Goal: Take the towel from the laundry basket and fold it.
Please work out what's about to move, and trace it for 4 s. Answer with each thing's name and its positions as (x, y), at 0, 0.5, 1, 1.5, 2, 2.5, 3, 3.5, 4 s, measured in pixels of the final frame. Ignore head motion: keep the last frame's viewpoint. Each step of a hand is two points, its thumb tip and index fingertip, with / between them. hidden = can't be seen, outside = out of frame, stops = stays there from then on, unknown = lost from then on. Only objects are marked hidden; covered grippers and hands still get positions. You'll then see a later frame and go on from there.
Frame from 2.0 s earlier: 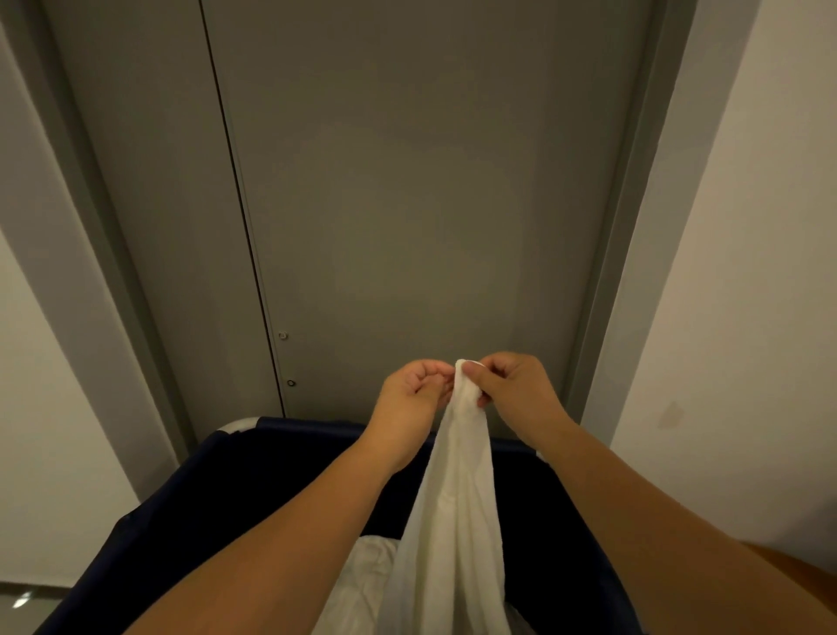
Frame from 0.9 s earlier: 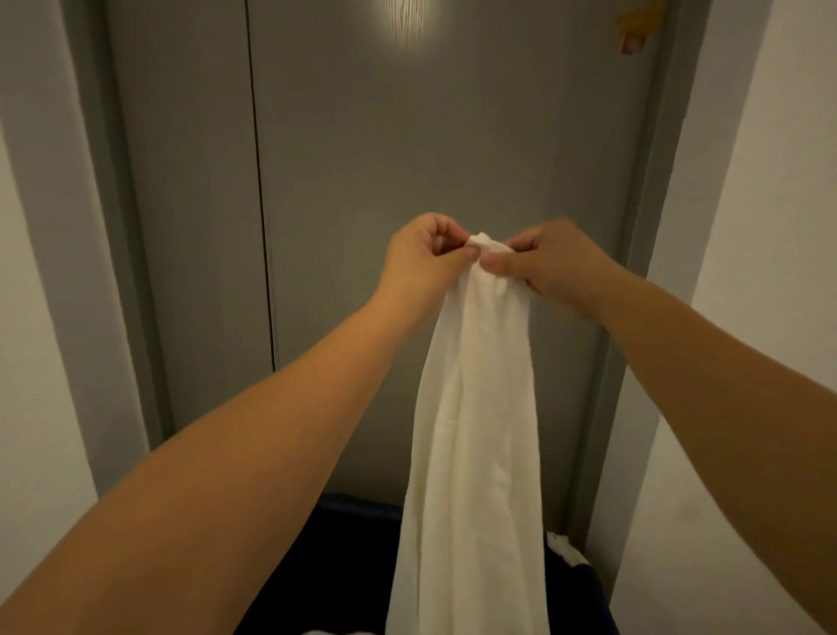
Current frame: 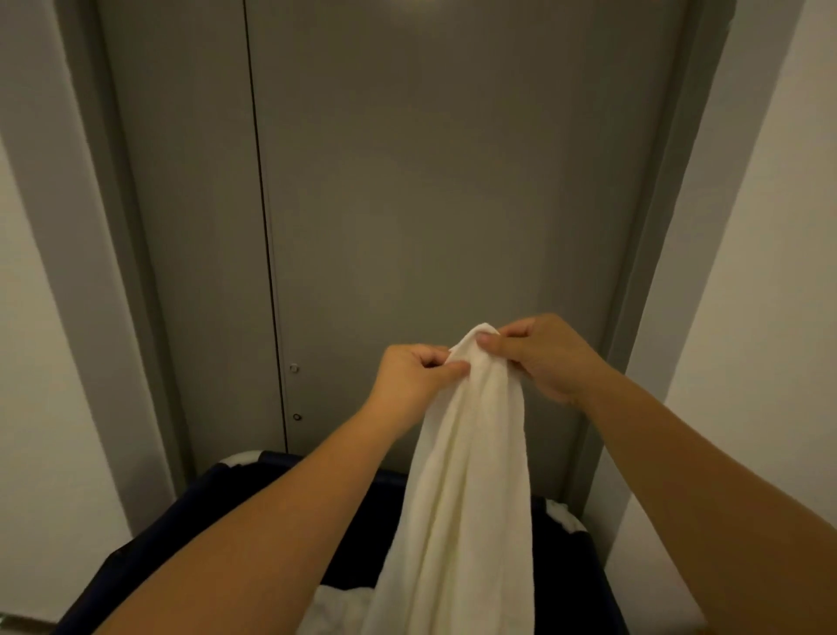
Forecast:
white towel: (464, 498) (453, 520) (474, 524) (463, 512) (475, 514) (454, 536) (436, 588) (432, 590) (469, 546)
left hand: (465, 365)/(464, 365) (469, 386)/(465, 384) (468, 432)/(461, 438) (401, 469)/(393, 478) (387, 459)/(390, 472) (383, 445)/(382, 450) (431, 450)/(432, 454) (424, 478)/(420, 473) (439, 481)/(440, 446)
right hand: (475, 339)/(478, 350) (482, 353)/(480, 361) (487, 327)/(496, 328) (535, 280)/(538, 285) (582, 285)/(591, 273) (650, 393)/(620, 383) (471, 425)/(464, 410) (456, 434)/(452, 439) (488, 362)/(486, 361)

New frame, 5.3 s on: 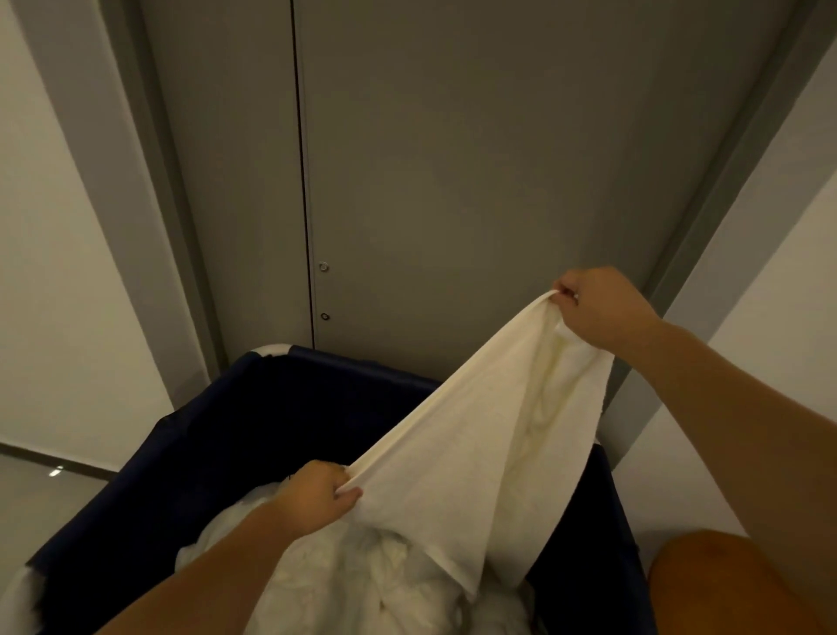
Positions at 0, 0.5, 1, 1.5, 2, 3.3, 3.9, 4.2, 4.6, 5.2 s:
white towel: (497, 445) (470, 454) (466, 471) (481, 521) (484, 543) (507, 502) (504, 480) (480, 423) (437, 306) (516, 285)
left hand: (359, 487)/(342, 507) (335, 447)/(308, 476) (358, 436)/(345, 464) (456, 438)/(454, 464) (476, 439)/(491, 460) (417, 467)/(428, 441) (387, 437)/(368, 437) (368, 297)/(353, 296) (316, 109)/(308, 121) (394, 27)/(407, 6)
right hand: (557, 288)/(555, 288) (573, 307)/(576, 312) (535, 350)/(548, 363) (493, 413)/(486, 413) (499, 464)/(499, 446) (570, 372)/(569, 367) (602, 354)/(593, 346) (634, 313)/(619, 302) (650, 176)/(637, 170) outside/(829, 57)

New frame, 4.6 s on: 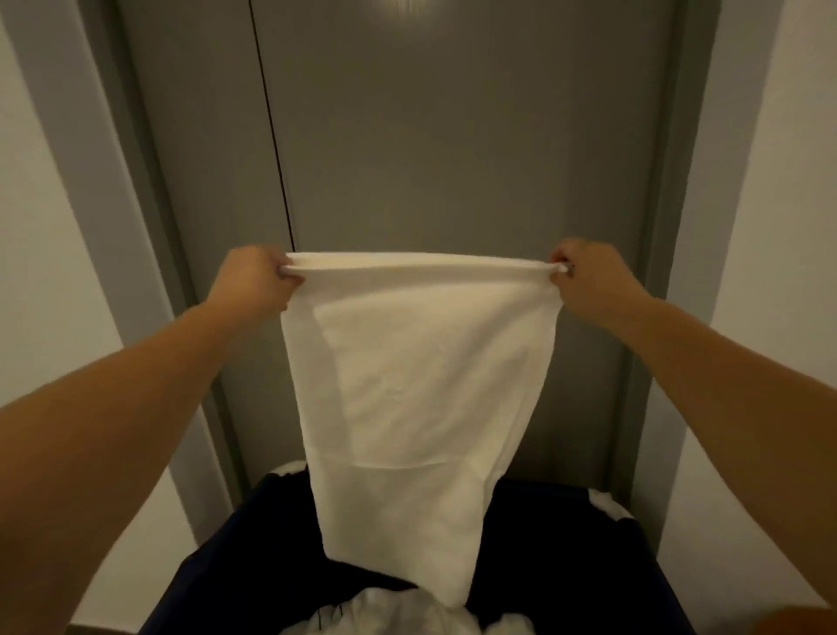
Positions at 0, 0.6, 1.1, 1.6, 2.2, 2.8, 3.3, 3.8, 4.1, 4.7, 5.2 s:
white towel: (412, 406) (478, 381) outside outside outside outside outside outside outside outside outside
left hand: (295, 273)/(290, 282) (343, 212)/(347, 201) outside outside outside outside outside outside outside outside outside
right hand: (560, 272)/(551, 267) (656, 176)/(648, 179) unknown

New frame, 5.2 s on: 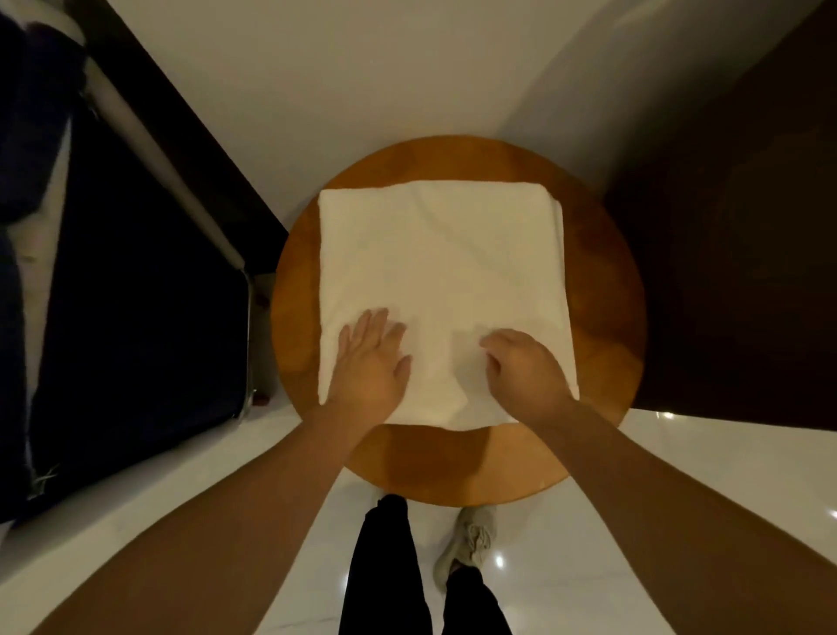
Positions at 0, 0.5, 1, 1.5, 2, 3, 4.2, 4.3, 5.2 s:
left hand: (404, 350)/(401, 319) (403, 365)/(393, 325) (407, 277)/(397, 242) (398, 221)/(384, 183) (415, 407)/(405, 357) (303, 503)/(316, 482) outside outside outside
right hand: (487, 354)/(479, 334) (485, 367)/(504, 322) (432, 291)/(444, 253) (477, 207)/(503, 179) (445, 393)/(476, 331) (485, 464)/(468, 444) outside outside outside

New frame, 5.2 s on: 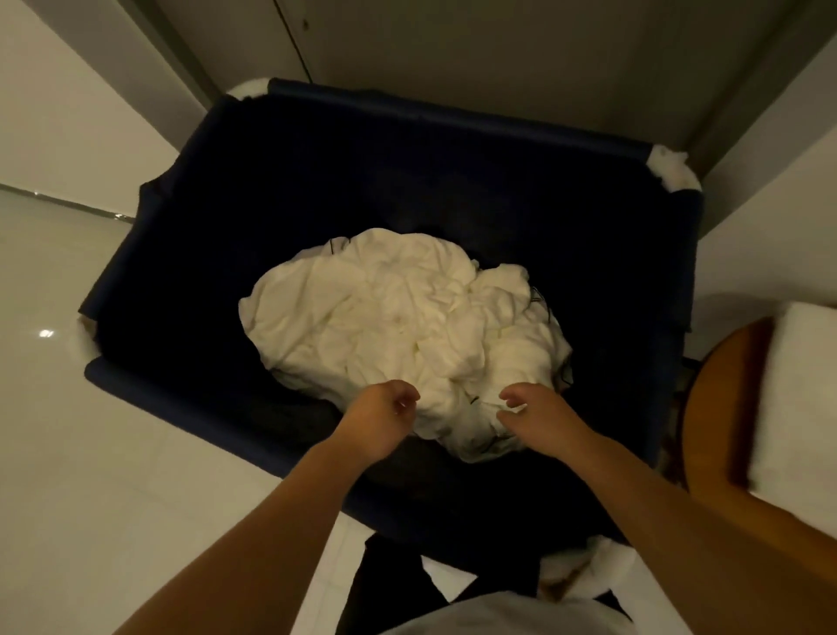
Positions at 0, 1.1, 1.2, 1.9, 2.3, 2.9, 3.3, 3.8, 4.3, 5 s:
white towel: (451, 338) (448, 334) (449, 335) (350, 284) (296, 271) (271, 121) (263, 33) (255, 143) (195, 161) (297, 253)
left hand: (410, 404)/(419, 401) (346, 354)/(356, 354) (348, 354)/(357, 354) (338, 276)/(351, 269) (357, 181)/(378, 162) unknown
right hand: (495, 412)/(496, 395) (461, 351)/(486, 349) (463, 352)/(486, 351) (400, 239)/(386, 243) (336, 106)/(314, 124) outside unknown

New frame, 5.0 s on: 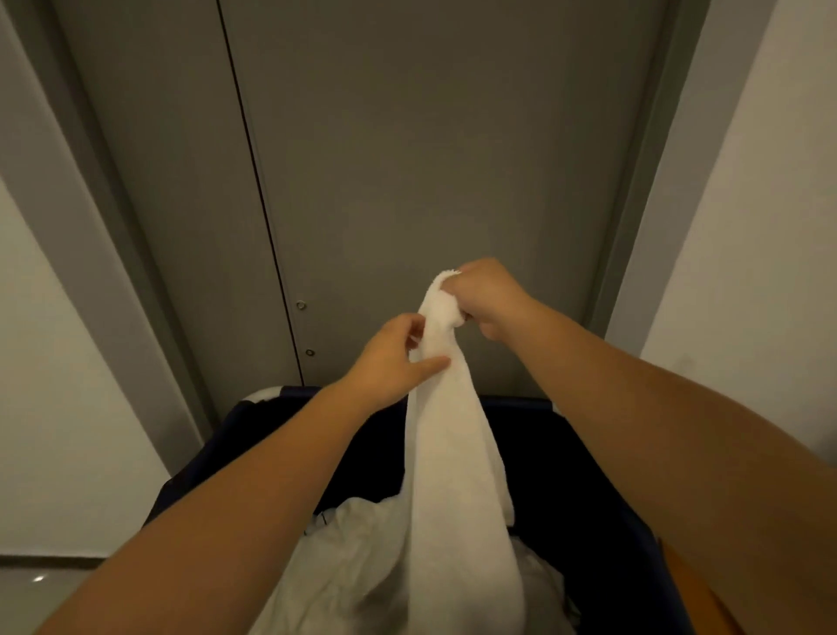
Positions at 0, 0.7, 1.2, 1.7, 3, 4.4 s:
white towel: (455, 478) (431, 445) (450, 445) (429, 388) (461, 437) (438, 440)
left hand: (450, 357)/(429, 323) (417, 254)/(415, 263) (458, 339)/(457, 314) (425, 233)/(430, 234) (458, 319)/(461, 313) (446, 331)/(432, 308)
right hand: (447, 292)/(444, 292) (479, 349)/(483, 364) (456, 298)/(473, 319) (475, 340)/(481, 345) (453, 292)/(447, 304) (450, 311)/(455, 330)

